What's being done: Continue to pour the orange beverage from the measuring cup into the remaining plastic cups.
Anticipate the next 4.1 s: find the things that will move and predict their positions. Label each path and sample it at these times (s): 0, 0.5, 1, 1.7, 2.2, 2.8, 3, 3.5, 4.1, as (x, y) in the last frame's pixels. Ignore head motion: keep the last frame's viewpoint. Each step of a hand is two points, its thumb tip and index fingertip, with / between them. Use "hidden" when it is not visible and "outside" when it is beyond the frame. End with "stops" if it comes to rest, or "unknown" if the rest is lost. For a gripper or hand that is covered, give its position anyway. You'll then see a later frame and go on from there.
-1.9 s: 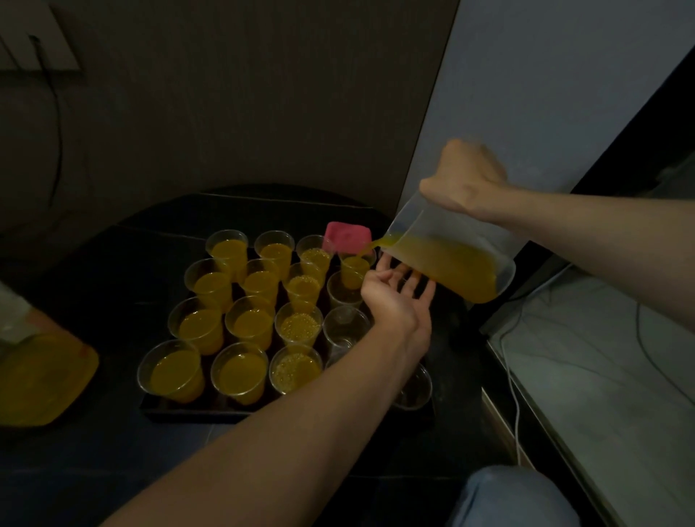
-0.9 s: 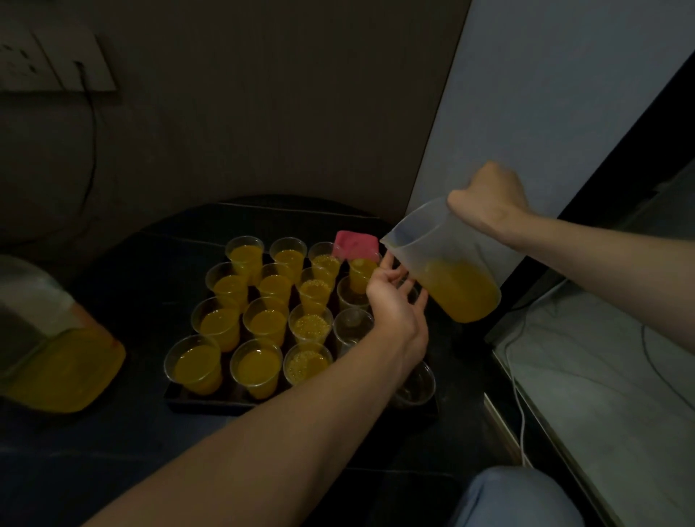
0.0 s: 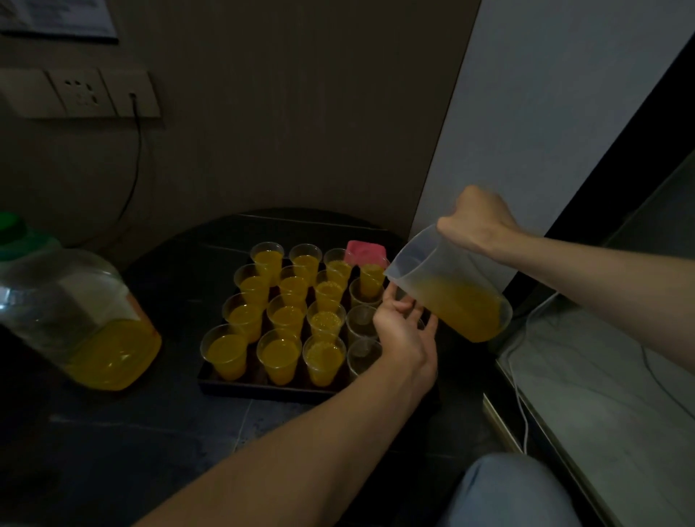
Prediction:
left hand: (410, 306)/(401, 277) (407, 310)/(393, 284) (410, 308)/(394, 287) (410, 312)/(394, 288) (409, 307)/(395, 284) stops
right hand: (452, 222)/(464, 224) (438, 228)/(448, 233) (433, 230)/(444, 234) (431, 228)/(444, 235) (432, 226)/(443, 229) (434, 220)/(442, 225) (434, 219)/(444, 226) (434, 226)/(443, 231) (430, 222)/(439, 226)

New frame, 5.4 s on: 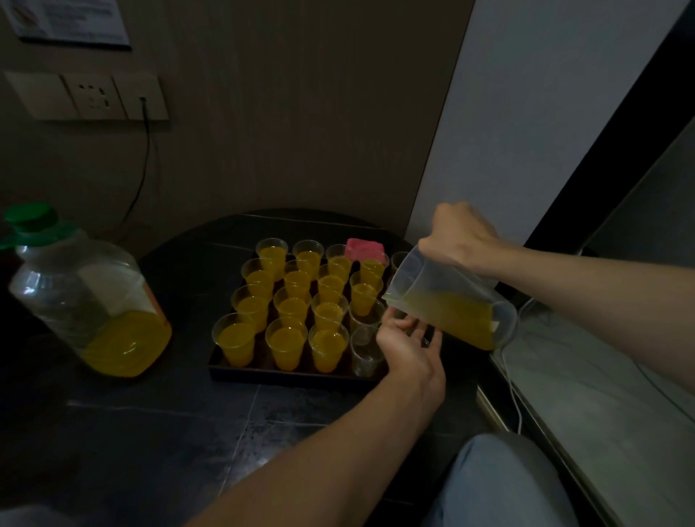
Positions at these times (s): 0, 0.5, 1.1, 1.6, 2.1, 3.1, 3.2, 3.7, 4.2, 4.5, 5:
clear plastic measuring cup: (450, 300) (448, 301) (452, 300) (456, 300) (451, 296) (454, 338) (455, 337) (453, 330) (456, 327) (448, 322) (444, 323)
left hand: (414, 330)/(404, 299) (410, 330)/(404, 301) (413, 329)/(403, 302) (417, 328)/(410, 300) (412, 322)/(405, 293) (405, 370)/(405, 345) (404, 370)/(405, 345) (404, 368)/(408, 345) (406, 366)/(410, 346) (399, 363)/(407, 344) (396, 358)/(403, 342)
right hand: (433, 241)/(443, 243) (424, 244)/(432, 249) (425, 243)/(435, 248) (428, 241)/(439, 245) (438, 236)/(450, 240) (426, 276)/(438, 284) (423, 276)/(435, 283) (417, 274)/(427, 279) (412, 271)/(421, 274) (404, 268)/(413, 272) (391, 271)/(397, 273)

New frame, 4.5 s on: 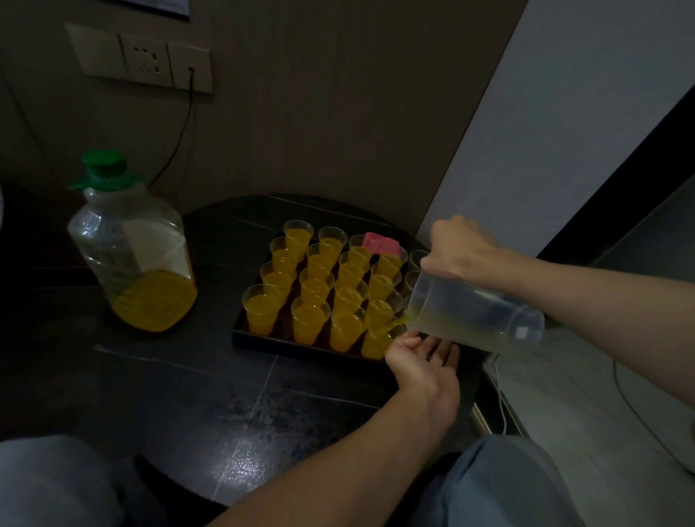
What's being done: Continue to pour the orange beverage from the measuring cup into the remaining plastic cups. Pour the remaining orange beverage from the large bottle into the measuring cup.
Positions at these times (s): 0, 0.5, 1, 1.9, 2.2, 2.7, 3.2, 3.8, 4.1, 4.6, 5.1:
clear plastic measuring cup: (472, 313) (469, 313) (467, 311) (345, 159) (245, 160) (215, 182) (214, 207) (213, 207) (204, 224) stops
large clear juice bottle with green handle: (135, 254) (135, 254) (135, 254) (135, 254) (135, 254) (135, 254) (135, 254) (135, 254) (135, 254) (135, 254) (154, 255)
left hand: (422, 346)/(427, 332) (419, 341)/(424, 329) (419, 338)/(432, 325) (315, 190)/(314, 162) (240, 182)/(216, 153) (236, 202)/(178, 196) (228, 223)/(177, 217) (228, 215)/(192, 220) (229, 222)/(187, 216) (181, 242)/(170, 242) (168, 225)/(106, 203)
right hand: (437, 259)/(447, 264) (424, 261)/(431, 262) (413, 259)/(422, 260) (364, 121)/(369, 141) (273, 119)/(274, 150) (243, 157)/(241, 180) (242, 191)/(239, 209) (236, 184)/(248, 174) (239, 175)/(250, 157) (91, 134)/(114, 117) (70, 160)/(124, 169)

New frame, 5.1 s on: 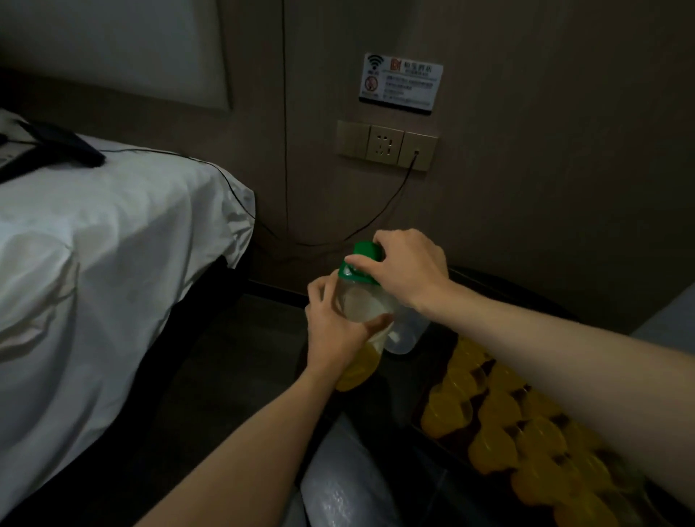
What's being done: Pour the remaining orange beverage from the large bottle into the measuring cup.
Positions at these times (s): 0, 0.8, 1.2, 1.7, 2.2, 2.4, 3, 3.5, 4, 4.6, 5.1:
large clear juice bottle with green handle: (359, 324) (364, 321) (363, 319) (361, 321) (354, 315) (353, 315) (354, 318) (353, 320) (349, 326) (322, 297) (310, 282)
green bottle cap: (367, 251) (367, 255) (367, 246) (405, 264) (385, 390) (374, 411) (378, 416) stops
left hand: (395, 315)/(344, 277) (392, 319)/(345, 273) (394, 320)/(347, 275) (394, 319)/(353, 278) (390, 319)/(351, 275) (389, 318)/(344, 272) (391, 320)/(352, 277) (389, 309)/(344, 264) (366, 356)/(332, 308) (336, 306)/(343, 236) (333, 288)/(354, 225)
right hand: (345, 251)/(376, 261) (369, 264)/(341, 244) (346, 250)/(361, 243) (391, 265)/(411, 255) (370, 390)/(391, 366) (363, 413)/(383, 384) (377, 414)/(392, 365) (349, 270)/(365, 250) (363, 280)/(354, 266) (425, 236)/(420, 231) (421, 251)/(418, 249)

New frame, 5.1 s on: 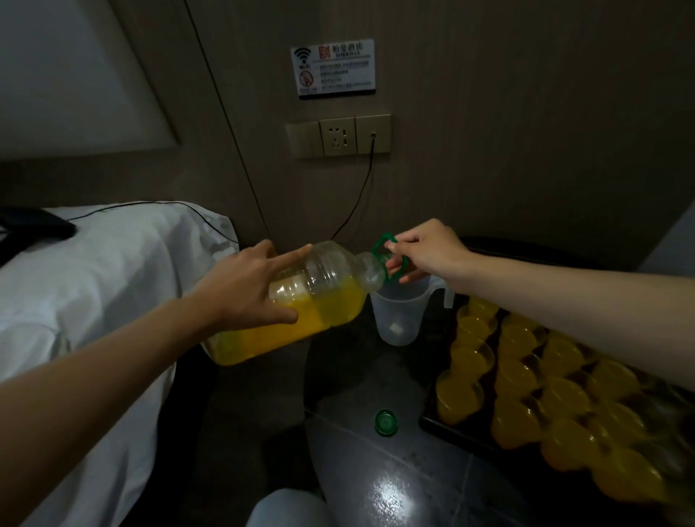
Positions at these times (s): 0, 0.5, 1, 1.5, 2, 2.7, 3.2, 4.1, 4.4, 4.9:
large clear juice bottle with green handle: (291, 302) (291, 297) (292, 299) (291, 298) (292, 298) (289, 297) (286, 295) (286, 291) stops
left hand: (301, 312)/(311, 238) (306, 303)/(322, 234) (307, 304)/(322, 236) (309, 302)/(324, 235) (308, 300)/(324, 235) (303, 299)/(320, 234) (300, 297)/(319, 232) stops
right hand: (389, 244)/(387, 242) (396, 253)/(390, 256) (394, 256)/(389, 258) (394, 257)/(388, 260) (395, 255)/(390, 257) (393, 255)/(388, 257) (391, 255)/(385, 256) (391, 260)/(388, 264) stops

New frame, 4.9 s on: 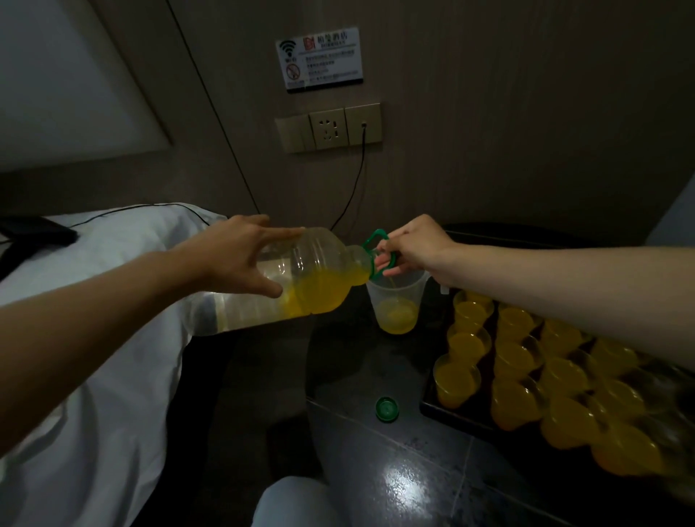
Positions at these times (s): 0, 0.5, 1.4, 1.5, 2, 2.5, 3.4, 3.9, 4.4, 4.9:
large clear juice bottle with green handle: (276, 279) (270, 272) (267, 265) (266, 265) (267, 264) (269, 256) (269, 248) (276, 242) (290, 229) (295, 219)
left hand: (287, 287)/(308, 221) (280, 280)/(306, 216) (281, 271)/(307, 208) (281, 271)/(307, 207) (281, 271)/(306, 205) (283, 264)/(311, 200) (286, 259)/(315, 197) (294, 256)/(327, 195) (307, 246)/(343, 190) (308, 245)/(355, 191)
right hand: (383, 246)/(380, 250) (381, 246)/(377, 251) (384, 242)/(380, 246) (384, 242)/(380, 247) (385, 238)/(380, 244) (385, 235)/(380, 239) (387, 233)/(383, 238) (391, 239)/(385, 246) (399, 242)/(393, 246) (395, 245)/(387, 249)

